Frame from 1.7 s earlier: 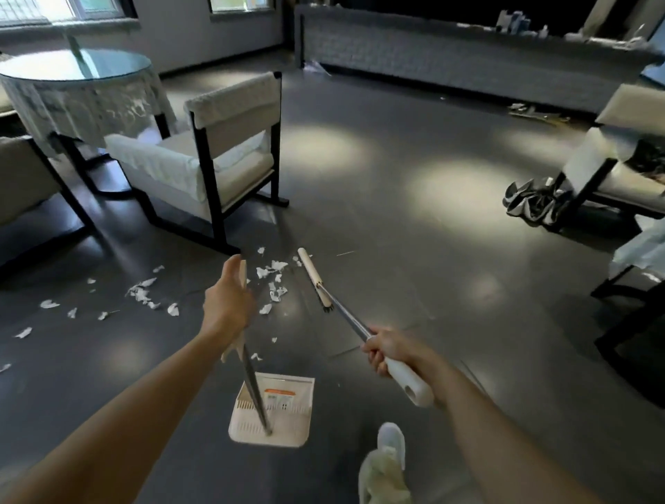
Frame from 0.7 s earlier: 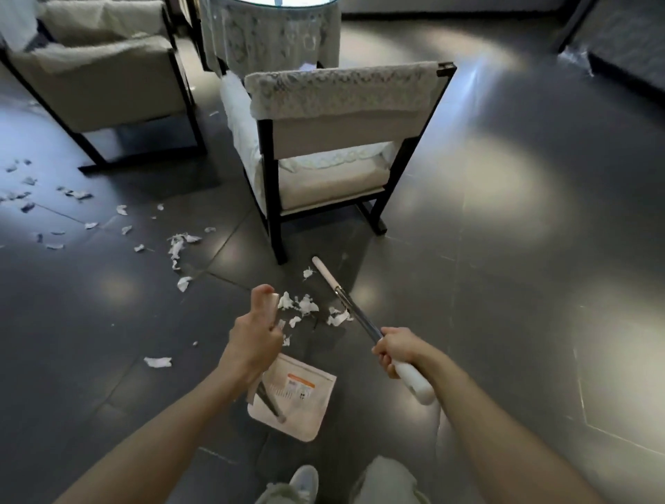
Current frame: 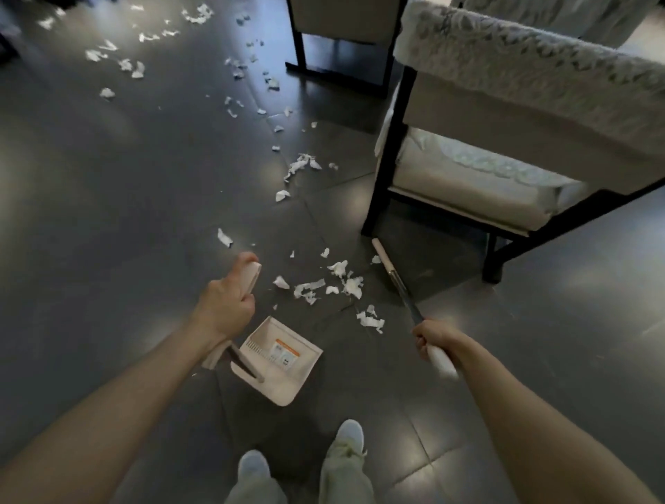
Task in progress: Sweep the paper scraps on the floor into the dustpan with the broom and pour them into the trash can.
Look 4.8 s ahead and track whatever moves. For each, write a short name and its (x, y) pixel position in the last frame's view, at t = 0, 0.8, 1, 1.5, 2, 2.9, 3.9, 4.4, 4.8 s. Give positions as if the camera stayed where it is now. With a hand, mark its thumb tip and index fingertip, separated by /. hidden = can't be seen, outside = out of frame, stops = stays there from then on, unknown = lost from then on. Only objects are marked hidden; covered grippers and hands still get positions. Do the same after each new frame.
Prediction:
broom with metal handle: (405, 296) (344, 359) (381, 378) (260, 338) (258, 296) (205, 318) (148, 284) (111, 289) (120, 190)
beige long-handled dustpan: (275, 361) (207, 471) (194, 488) (164, 450) (147, 417) (175, 346) (97, 339) (74, 320) (63, 249)
white paper scrap pile: (343, 280) (343, 280) (343, 280) (343, 280) (343, 280) (229, 324) (185, 351) hidden hidden
crumpled white paper scrap: (370, 320) (370, 320) (370, 320) (255, 335) (200, 306) hidden hidden hidden hidden
left hand: (244, 292)/(254, 261) (142, 412)/(145, 363) (106, 435)/(114, 389) (87, 438)/(87, 390) (67, 415)/(68, 366) (117, 317)/(105, 279) (25, 350)/outside (7, 315)/outside (4, 241)/outside
right hand: (418, 339)/(414, 325) (380, 407)/(366, 381) (396, 417)/(395, 418) (266, 371)/(266, 366) (277, 335)/(283, 324) (234, 337)/(232, 336) (183, 300)/(192, 304) (156, 287)/(152, 285) (154, 205)/(155, 212)

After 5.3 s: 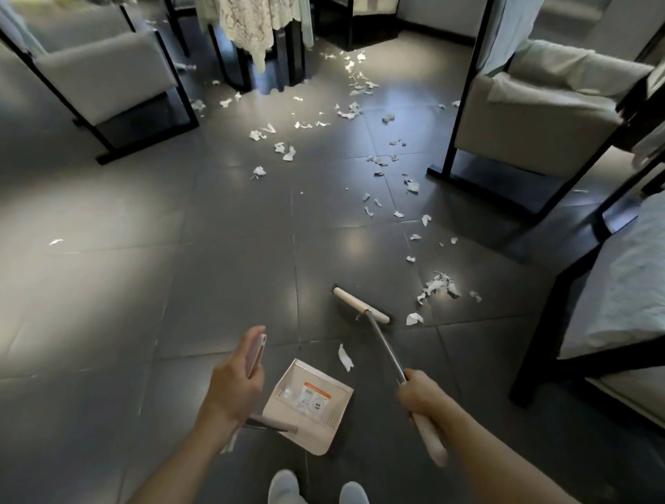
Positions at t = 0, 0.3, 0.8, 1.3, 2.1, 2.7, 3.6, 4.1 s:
broom with metal handle: (382, 341) (364, 351) (374, 333) (463, 253) (487, 257) (457, 264) (417, 257) (473, 189)
beige long-handled dustpan: (306, 406) (302, 365) (310, 329) (371, 260) (428, 221) (414, 231) (392, 213) (408, 182)
shredded white paper clump: (437, 286) (437, 286) (437, 286) (437, 286) (438, 283) (391, 311) (367, 293) (373, 271)
left hand: (255, 368)/(265, 328) (276, 323)/(283, 289) (289, 291)/(301, 262) (352, 238)/(370, 217) (410, 207)/(427, 188) (411, 199)/(426, 180) (386, 179)/(401, 162) (394, 157)/(406, 140)
right hand: (405, 389)/(397, 382) (388, 394)/(386, 384) (406, 393)/(401, 359) (466, 303)/(461, 299) (496, 293)/(499, 297) (491, 319)/(481, 318) (431, 290)/(428, 284) (485, 212)/(482, 211)

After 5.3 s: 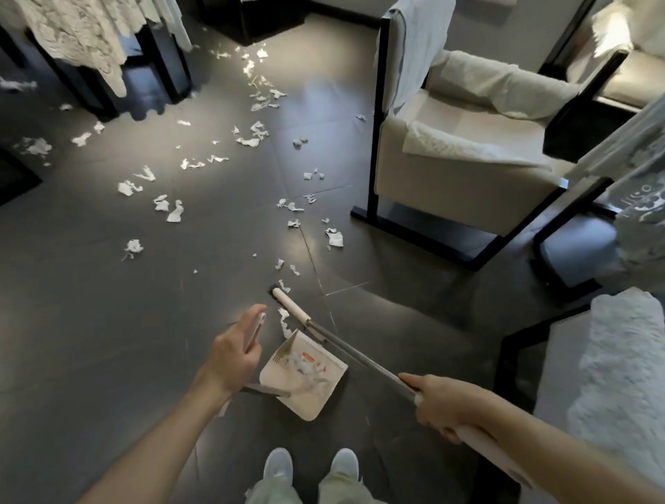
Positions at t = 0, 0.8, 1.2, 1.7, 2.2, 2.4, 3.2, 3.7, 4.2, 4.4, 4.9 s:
broom with metal handle: (355, 354) (286, 269) (255, 312) (280, 298) (221, 312) (221, 261) (275, 177) (220, 151) (261, 110) (275, 104) (240, 133)
beige long-handled dustpan: (302, 376) (207, 325) (203, 305) (187, 321) (173, 316) (172, 279) (191, 168) (183, 148) (179, 127) (188, 114) (189, 115)
white paper scrap: (335, 238) (335, 238) (335, 238) (335, 238) (335, 238) (335, 238) (317, 246) hidden hidden hidden hidden
left hand: (252, 344)/(265, 307) (155, 313)/(162, 278) (176, 268)/(179, 237) (148, 289)/(162, 254) (141, 280)/(152, 244) (130, 255)/(139, 223) (162, 148)/(172, 124) (165, 128)/(174, 106) (153, 116)/(160, 93) (163, 108)/(170, 84) (174, 99)/(181, 80)
right hand: (423, 412)/(396, 367) (309, 292)/(304, 287) (303, 343)/(285, 324) (318, 343)/(313, 313) (252, 344)/(243, 327) (258, 296)/(248, 281) (286, 196)/(290, 198) (237, 166)/(236, 170) (270, 127)/(275, 130) (282, 117)/(288, 120) (256, 144)/(260, 150)

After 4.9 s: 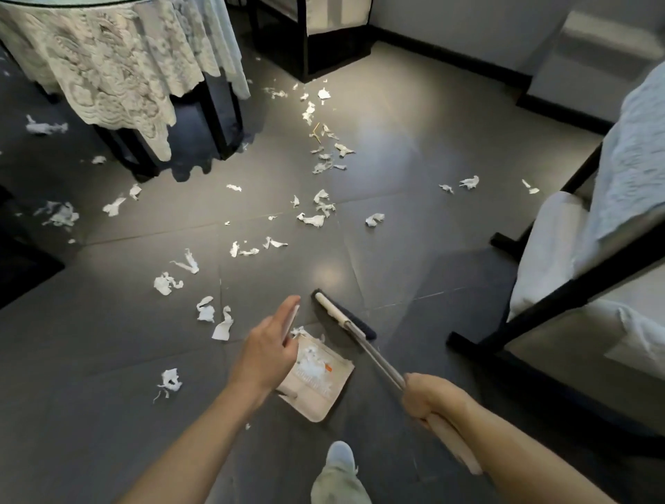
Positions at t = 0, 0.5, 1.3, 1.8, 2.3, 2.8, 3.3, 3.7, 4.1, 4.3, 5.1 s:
broom with metal handle: (374, 354) outside outside outside outside (62, 368) outside outside outside (11, 240) outside
beige long-handled dustpan: (314, 377) outside outside outside outside outside outside outside outside outside outside
white paper scrap: (205, 310) (205, 310) (205, 310) (205, 310) (205, 310) (21, 348) hidden hidden hidden hidden hidden
left hand: (286, 336)/(296, 294) (170, 486)/(183, 428) outside outside outside outside outside outside outside outside outside
right hand: (417, 411)/(409, 395) outside outside outside outside (70, 426)/(96, 403) outside outside outside/(23, 276) (3, 273)/(30, 268) outside

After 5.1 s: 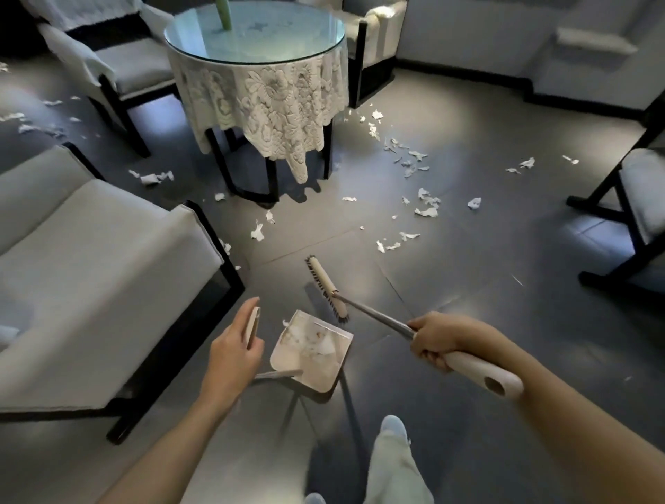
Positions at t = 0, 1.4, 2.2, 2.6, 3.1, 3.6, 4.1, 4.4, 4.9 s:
broom with metal handle: (376, 315) (380, 265) (435, 156) (416, 158) (410, 118) (389, 133) (414, 115) (446, 100) (494, 96)
beige long-handled dustpan: (310, 351) (339, 276) (389, 163) (397, 144) (384, 141) (372, 137) (384, 123) (410, 105) (447, 93)
left hand: (257, 340)/(261, 299) (298, 261)/(305, 229) (371, 142)/(376, 124) (385, 130)/(388, 112) unknown
right hand: (422, 350)/(406, 348) (410, 293)/(400, 297) (453, 173)/(449, 177) (432, 164)/(428, 173) (427, 130)/(427, 123) (410, 142)/(408, 147) (442, 117)/(436, 128) (470, 105)/(460, 115) (504, 107)/(500, 110)

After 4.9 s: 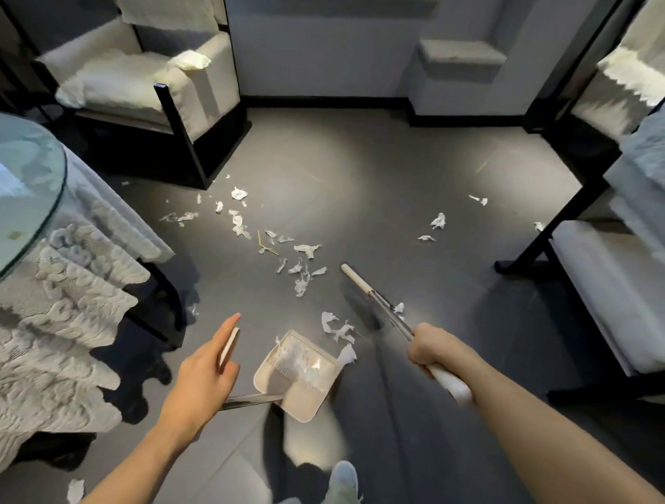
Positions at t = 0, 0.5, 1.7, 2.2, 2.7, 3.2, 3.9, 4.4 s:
broom with metal handle: (395, 319) (388, 328) (322, 453) outside hidden hidden hidden hidden
beige long-handled dustpan: (297, 376) (294, 353) (246, 496) outside hidden hidden hidden hidden
left hand: (230, 361)/(239, 312) (246, 334)/(254, 291) outside/(127, 472) unknown
right hand: (423, 357)/(417, 361) (413, 367)/(409, 355) (396, 469)/(371, 467) outside outside outside unknown

